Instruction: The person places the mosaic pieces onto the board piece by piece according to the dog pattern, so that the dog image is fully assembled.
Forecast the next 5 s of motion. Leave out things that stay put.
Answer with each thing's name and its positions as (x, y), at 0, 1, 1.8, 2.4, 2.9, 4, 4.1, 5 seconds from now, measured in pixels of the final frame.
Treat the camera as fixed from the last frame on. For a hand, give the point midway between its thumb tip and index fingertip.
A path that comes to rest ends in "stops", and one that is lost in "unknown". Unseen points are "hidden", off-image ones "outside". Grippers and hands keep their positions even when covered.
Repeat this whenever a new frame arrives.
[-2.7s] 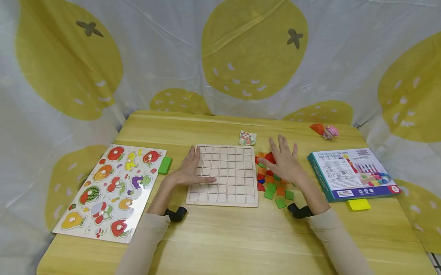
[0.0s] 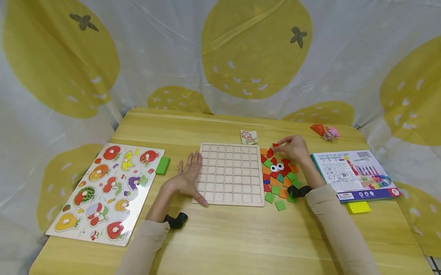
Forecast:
red quarter-circle tile: (276, 145) (229, 148) stops
orange square tile: (263, 152) (263, 152) (263, 152) (263, 152) (266, 151) (224, 149) stops
right hand: (270, 147) (225, 149) (268, 146) (265, 148) (263, 151) (221, 150) (220, 149) (248, 142)

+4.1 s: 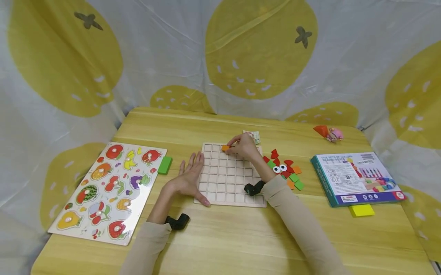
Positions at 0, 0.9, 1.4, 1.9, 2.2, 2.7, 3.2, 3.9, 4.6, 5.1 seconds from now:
red quarter-circle tile: (266, 159) (266, 159) (266, 159) (266, 159) (266, 159) (267, 158) (269, 151) (269, 149) (226, 148) (216, 148)
right hand: (222, 149) (251, 142) (272, 147) (269, 150) (262, 156) (262, 152) (263, 151) (264, 149) (222, 149) (212, 148)

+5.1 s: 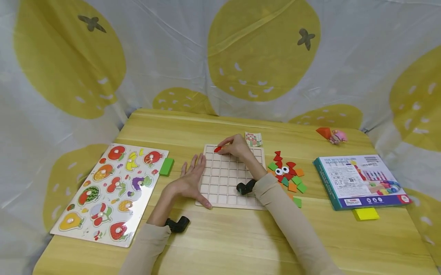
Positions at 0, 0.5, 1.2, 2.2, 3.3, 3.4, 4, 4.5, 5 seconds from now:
red quarter-circle tile: hidden hidden (277, 158) (274, 154) (211, 156) stops
right hand: (214, 149) (238, 144) (271, 156) (271, 153) (207, 156) (207, 156) (205, 156) (245, 152) (267, 165)

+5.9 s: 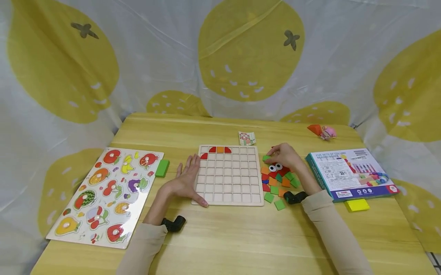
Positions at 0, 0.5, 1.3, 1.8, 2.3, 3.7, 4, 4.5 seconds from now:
green square tile: (267, 158) (224, 163) (205, 163) stops
red quarter-circle tile: (273, 161) (273, 161) (273, 161) (273, 161) (274, 160) (270, 157) (249, 155) (204, 168)
right hand: (261, 159) (219, 164) (201, 164) (204, 162) (263, 162) (263, 158) (242, 157) (198, 171)

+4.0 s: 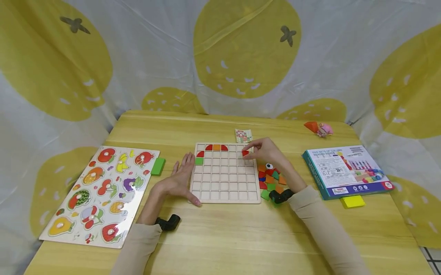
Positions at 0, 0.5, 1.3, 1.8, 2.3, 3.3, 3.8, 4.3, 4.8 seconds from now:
red quarter-circle tile: (245, 153) (200, 166) stops
round eye tile: (269, 166) (269, 166) (269, 166) (269, 165) (269, 165) (263, 156) (230, 155) (211, 155) (210, 153)
right hand: (239, 155) (195, 169) (191, 169) (229, 157) (264, 164) (258, 157) (226, 156) (205, 155) (204, 154)

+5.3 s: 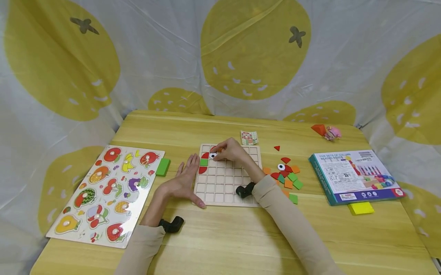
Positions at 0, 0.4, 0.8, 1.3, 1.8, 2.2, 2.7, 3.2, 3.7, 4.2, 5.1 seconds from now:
small red triangle tile: (277, 147) (277, 148) (277, 148) (276, 148) (274, 148) (254, 147) (221, 156) stops
round eye tile: (281, 167) (281, 167) (281, 167) (281, 167) (281, 167) (281, 167) (281, 167) (281, 167) (282, 166) (282, 166) (269, 154)
right hand: (208, 155) (247, 146) (274, 149) (273, 147) (272, 148) (250, 148) (217, 156) (218, 157) (232, 151) (277, 163) (263, 155)

